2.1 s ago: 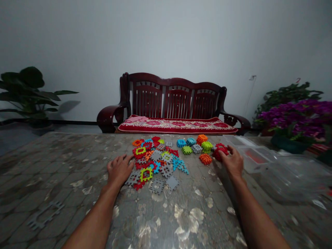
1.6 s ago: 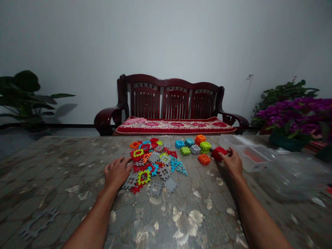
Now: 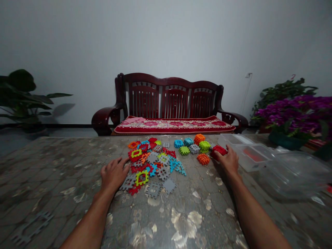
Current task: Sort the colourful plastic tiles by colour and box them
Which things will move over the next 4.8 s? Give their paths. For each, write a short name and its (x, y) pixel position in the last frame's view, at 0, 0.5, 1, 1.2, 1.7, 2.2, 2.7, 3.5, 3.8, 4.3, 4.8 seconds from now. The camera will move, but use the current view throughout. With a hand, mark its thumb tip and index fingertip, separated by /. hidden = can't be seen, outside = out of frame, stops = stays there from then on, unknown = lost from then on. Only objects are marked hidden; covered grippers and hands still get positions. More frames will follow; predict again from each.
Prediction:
right hand: (215, 151)/(225, 146) (216, 149)/(222, 144) (218, 149)/(226, 143) (217, 151)/(226, 146) (218, 149)/(227, 143) (216, 150)/(224, 142) (218, 151)/(226, 145) (201, 152)/(199, 148) (171, 159)/(167, 156) (155, 150)/(153, 148) (156, 150)/(153, 149)

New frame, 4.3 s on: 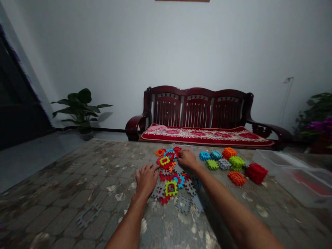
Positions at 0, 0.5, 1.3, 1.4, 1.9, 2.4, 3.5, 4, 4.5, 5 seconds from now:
red plastic tile: hidden hidden (190, 165) (191, 166) (199, 163) (199, 163) (202, 171) (201, 170) (212, 162) (262, 163)
right hand: (181, 159)/(178, 157) (182, 160)/(179, 158) (195, 169)/(193, 166) (195, 170)/(193, 167) (196, 172)/(192, 170) (205, 164)/(200, 161) (203, 171)/(201, 166) (200, 173)/(201, 168) (211, 167)/(211, 156) (262, 168)/(263, 158)

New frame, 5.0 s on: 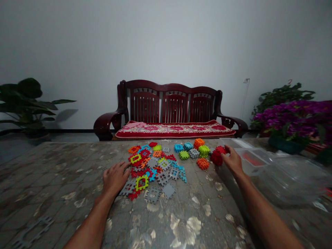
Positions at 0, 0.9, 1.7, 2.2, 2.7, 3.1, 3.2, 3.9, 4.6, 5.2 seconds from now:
red plastic tile: hidden hidden hidden hidden (145, 154) (160, 152) (165, 161) (171, 165) (177, 157) (222, 151)
left hand: (127, 169)/(130, 164) (127, 169)/(129, 164) (127, 170)/(130, 164) (127, 168)/(129, 159) (135, 170)/(136, 160) (133, 169)/(136, 161) (133, 169)/(136, 161) (132, 168)/(135, 161) stops
right hand: (221, 153)/(223, 145) (212, 159)/(227, 148) (214, 158)/(227, 150) (165, 156)/(162, 150) (146, 155)/(144, 151) (162, 155)/(157, 155) (171, 160)/(165, 158) (173, 170)/(171, 158) (180, 161)/(179, 149) (221, 153)/(226, 144)

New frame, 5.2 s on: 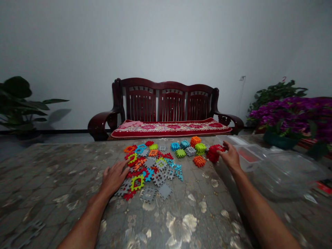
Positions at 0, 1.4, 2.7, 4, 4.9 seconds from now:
small grey plastic tile: (161, 164) (158, 164) (160, 166) (190, 150) (190, 150)
right hand: (217, 150)/(222, 142) (161, 169)/(161, 160) (160, 173)/(159, 165) (192, 153)/(194, 148) (171, 172)/(168, 161)

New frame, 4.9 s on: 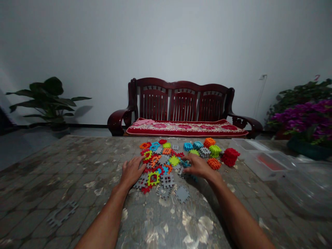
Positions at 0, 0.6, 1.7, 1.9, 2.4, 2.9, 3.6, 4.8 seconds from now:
grey plastic tile: (183, 172) (183, 172) (178, 163) (176, 162) (202, 149) (205, 150) (204, 151) hidden
grey four-hole plastic tile: (167, 180) (167, 180) (167, 180) (167, 180) (167, 180) (167, 180) (167, 180) (207, 148)
right hand: (184, 171)/(181, 160) (185, 174)/(181, 165) (181, 167)/(180, 159) (179, 168)/(179, 159) (201, 151)/(202, 147) (207, 152)/(209, 150) (173, 179)/(170, 168) (205, 150)/(209, 146)

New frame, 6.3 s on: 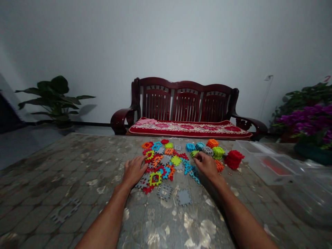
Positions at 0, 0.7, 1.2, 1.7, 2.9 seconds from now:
grey slotted plastic tile: (165, 191) (165, 190) (180, 167) (179, 168) (207, 148)
right hand: (196, 159)/(195, 159) (169, 190)/(168, 182) (191, 169)/(183, 163) (183, 174)/(181, 162) (209, 149)/(212, 146)

